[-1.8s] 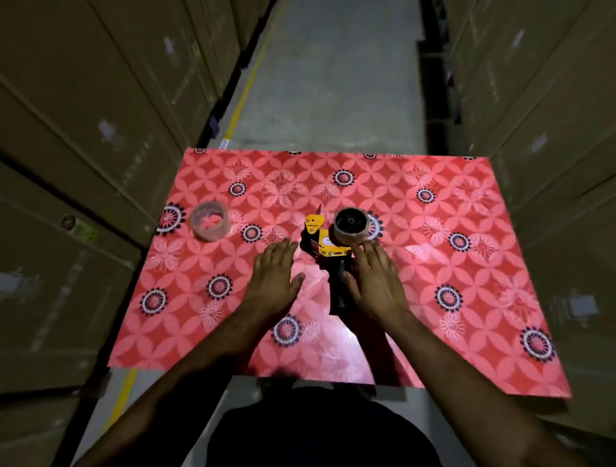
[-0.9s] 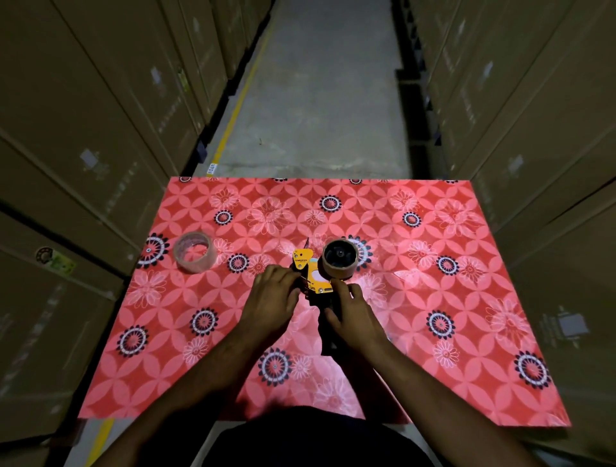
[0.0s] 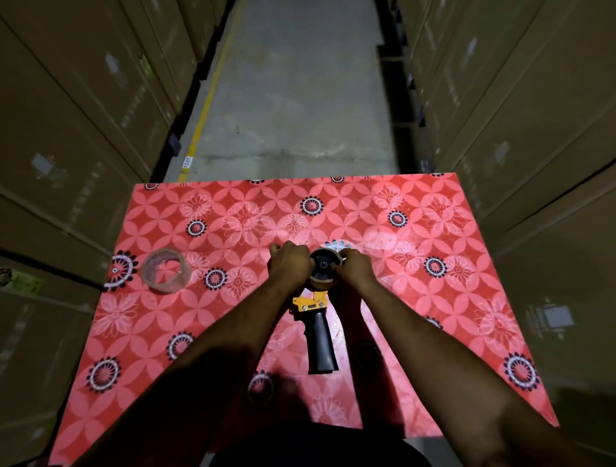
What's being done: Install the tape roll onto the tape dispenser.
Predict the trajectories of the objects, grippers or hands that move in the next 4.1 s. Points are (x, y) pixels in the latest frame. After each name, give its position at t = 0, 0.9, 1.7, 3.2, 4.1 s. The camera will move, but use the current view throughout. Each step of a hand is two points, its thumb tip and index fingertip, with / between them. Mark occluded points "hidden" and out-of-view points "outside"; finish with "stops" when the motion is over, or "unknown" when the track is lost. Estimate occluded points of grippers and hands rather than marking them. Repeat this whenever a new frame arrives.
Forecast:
left hand: (311, 257)/(304, 258) (316, 288)/(311, 267) (314, 290)/(314, 258) (310, 284)/(311, 249) (316, 283)/(311, 251)
right hand: (333, 268)/(336, 264) (335, 299)/(335, 268) (320, 294)/(336, 265) (313, 288)/(336, 260) (313, 284)/(336, 256)

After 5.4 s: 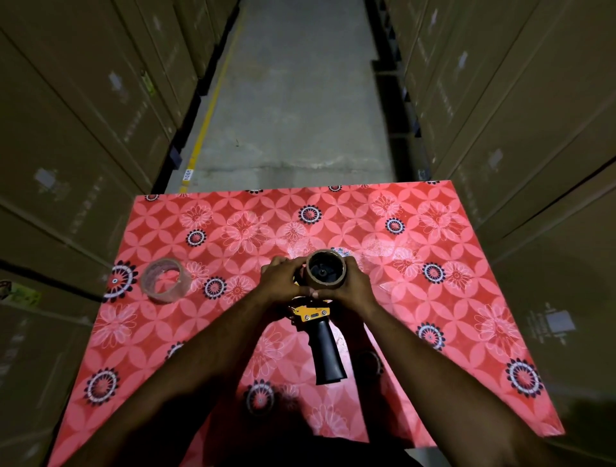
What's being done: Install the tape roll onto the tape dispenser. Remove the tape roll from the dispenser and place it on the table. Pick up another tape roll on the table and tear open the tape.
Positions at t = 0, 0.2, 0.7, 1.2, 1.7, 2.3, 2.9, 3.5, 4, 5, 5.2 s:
clear tape roll: (325, 270) (326, 269) (326, 270) (333, 256) (422, 269) (423, 278) stops
clear tape roll: (166, 280) (166, 280) (166, 280) (166, 280) (166, 280) (166, 280) (165, 282) (213, 279) (280, 291) (282, 302) (286, 307)
left hand: (315, 292)/(312, 257) (308, 293)/(310, 260) (298, 295)/(311, 260) (316, 281)/(317, 239) (414, 293)/(417, 254) (346, 320)/(350, 285) (146, 302)/(147, 277) (186, 292)/(186, 283) (271, 320)/(267, 310) (276, 328)/(273, 306) (276, 323)/(276, 310)
right hand: (315, 296)/(333, 264) (318, 294)/(331, 261) (324, 296)/(337, 267) (326, 278)/(340, 244) (421, 290)/(439, 264) (378, 303)/(386, 281) (195, 327)/(197, 303) (210, 301)/(215, 289) (273, 301)/(266, 291) (285, 330)/(282, 304) (284, 319)/(281, 303)

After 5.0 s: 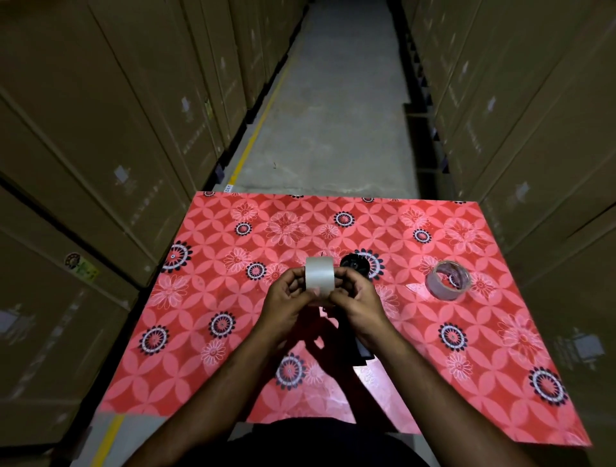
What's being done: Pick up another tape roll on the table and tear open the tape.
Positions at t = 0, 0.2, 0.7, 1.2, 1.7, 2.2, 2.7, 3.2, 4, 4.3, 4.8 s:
clear tape roll: (320, 279) (322, 284) (325, 281) (321, 279) (323, 282) (327, 284) (326, 288) (320, 296) (328, 294) (337, 291) (353, 290)
left hand: (317, 292)/(316, 273) (317, 288)/(318, 277) (314, 300)/(315, 277) (314, 288)/(317, 274) (313, 287)/(314, 276) (319, 300)/(318, 281) (325, 299)/(318, 282) (310, 285)/(312, 283) (290, 269)/(292, 275) (291, 269)/(290, 277) (306, 268)/(312, 276)
right hand: (325, 293)/(323, 273) (324, 284)/(323, 272) (325, 280)/(324, 269) (324, 284)/(319, 273) (325, 287)/(319, 275) (328, 276)/(320, 277) (332, 268)/(320, 280) (316, 298)/(317, 292) (323, 316)/(334, 268) (341, 316)/(338, 267) (349, 318)/(357, 266)

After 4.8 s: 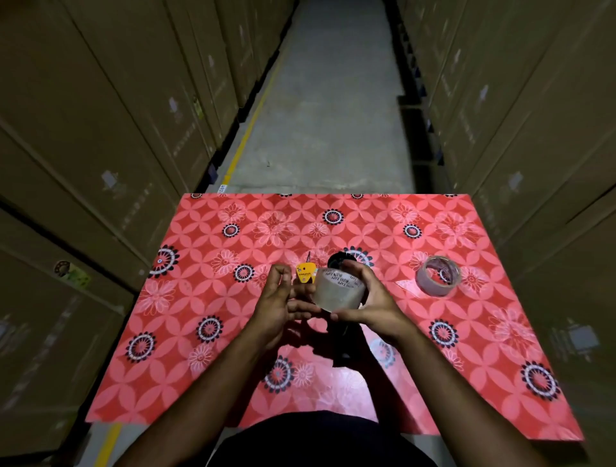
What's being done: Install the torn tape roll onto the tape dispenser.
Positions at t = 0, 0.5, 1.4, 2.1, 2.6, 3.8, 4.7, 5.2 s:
clear tape roll: (339, 290) (348, 268) (344, 258) (342, 265) stops
left hand: (288, 270)/(293, 278) (294, 279)/(301, 282) (342, 281)/(333, 242) (344, 278)/(332, 255) (338, 277)/(329, 250) (307, 298)/(307, 310) (336, 283)/(321, 287) (313, 292)/(301, 299)
right hand: (333, 320)/(341, 266) (350, 289)/(359, 275) (346, 281)/(352, 251) (341, 284)/(348, 251) (343, 287)/(346, 252) (332, 328)/(338, 300) (330, 322)/(334, 288) (340, 341)/(340, 294)

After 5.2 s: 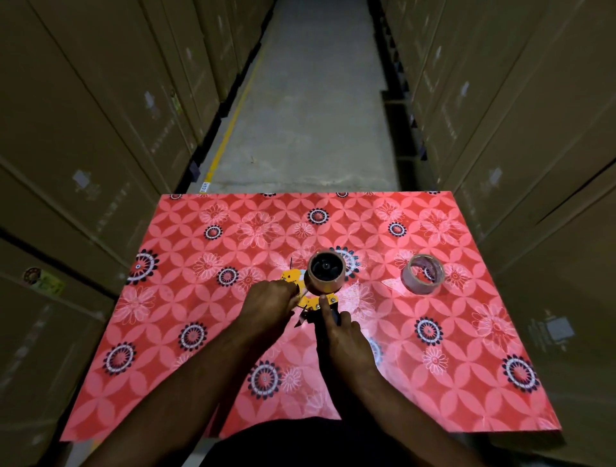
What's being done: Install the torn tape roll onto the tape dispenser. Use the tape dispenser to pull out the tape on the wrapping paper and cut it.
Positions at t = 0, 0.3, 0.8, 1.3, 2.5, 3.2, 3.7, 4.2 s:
left hand: (299, 296)/(287, 302) (281, 311)/(271, 317) (274, 312)/(264, 318) (240, 314)/(231, 323) (226, 321)/(224, 319) (238, 331)/(238, 325) (233, 351)/(232, 342) (245, 356)/(244, 345)
right hand: (328, 343)/(326, 296) (334, 346)/(325, 300) (316, 336)/(315, 303) (327, 331)/(324, 303) (305, 306)/(314, 286) (343, 290)/(316, 335) (327, 298)/(300, 335) (324, 308)/(334, 332)

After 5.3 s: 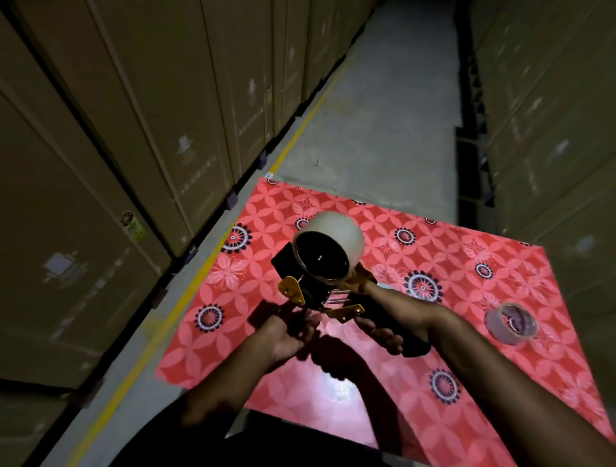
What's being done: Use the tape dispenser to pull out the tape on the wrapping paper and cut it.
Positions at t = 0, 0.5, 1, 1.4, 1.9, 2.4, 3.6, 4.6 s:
yellow and black tape dispenser: (348, 300) (338, 277) (320, 289) (311, 293) (304, 299) (308, 298) (383, 319) (376, 314)
clear tape roll: (327, 247) (326, 229) (311, 251) (301, 260) (293, 268) (296, 266) (364, 289) (342, 302)
left hand: (300, 308)/(310, 313) (260, 275)/(261, 269) (238, 283)/(241, 278) (232, 284)/(233, 286) (254, 302)/(256, 280) (262, 310)/(255, 279) (320, 333)/(307, 299) (329, 340)/(319, 312)
right hand: (350, 289)/(374, 322) (340, 268)/(360, 298) (325, 283)/(341, 305) (314, 287)/(324, 309) (307, 295)/(312, 321) (314, 287)/(326, 319) (388, 310)/(414, 335) (381, 330)/(402, 313)

